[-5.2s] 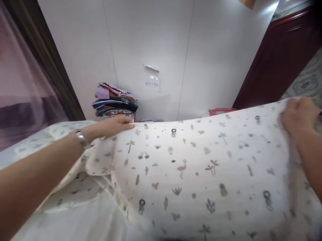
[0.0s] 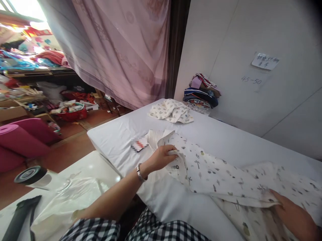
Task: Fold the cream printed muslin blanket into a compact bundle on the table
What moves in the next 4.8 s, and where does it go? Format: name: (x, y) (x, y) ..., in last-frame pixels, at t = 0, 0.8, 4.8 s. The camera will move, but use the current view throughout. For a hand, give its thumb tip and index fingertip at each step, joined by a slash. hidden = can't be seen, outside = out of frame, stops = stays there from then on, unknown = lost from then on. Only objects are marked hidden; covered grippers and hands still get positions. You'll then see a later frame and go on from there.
cream printed muslin blanket: (226, 181) (223, 179) (192, 149)
left hand: (176, 156)/(178, 156) (177, 155)/(178, 151) (153, 2)/(140, 10)
right hand: (275, 203)/(265, 189) (183, 154)/(181, 159) outside

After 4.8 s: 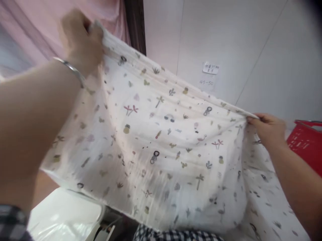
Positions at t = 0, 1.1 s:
cream printed muslin blanket: (161, 147) (167, 150)
left hand: (95, 34)/(85, 38) (141, 111)/(140, 112)
right hand: (248, 118)/(249, 115) (198, 129)/(197, 129)

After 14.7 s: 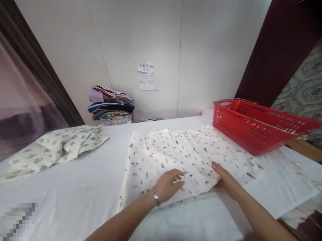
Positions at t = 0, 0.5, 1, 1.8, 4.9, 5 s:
cream printed muslin blanket: (184, 161) (183, 162) (178, 164) (192, 163) (188, 162) (188, 162)
left hand: (183, 183)/(184, 177) (129, 221)/(134, 201) (117, 214)/(124, 198) (149, 205)/(158, 197) unknown
right hand: (211, 166)/(210, 162) (208, 168)/(208, 159) (208, 164)/(203, 157) (256, 163)/(254, 156) (274, 168)/(273, 168) (272, 170)/(272, 171)

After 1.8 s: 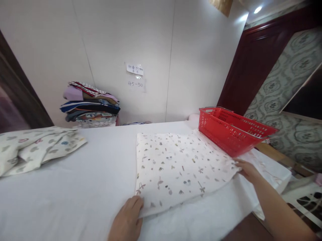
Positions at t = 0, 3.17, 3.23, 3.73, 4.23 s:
right hand: (234, 164)/(232, 159) (247, 169)/(246, 168) (246, 170)/(245, 171) (239, 166)/(240, 168) (240, 170)/(244, 173)

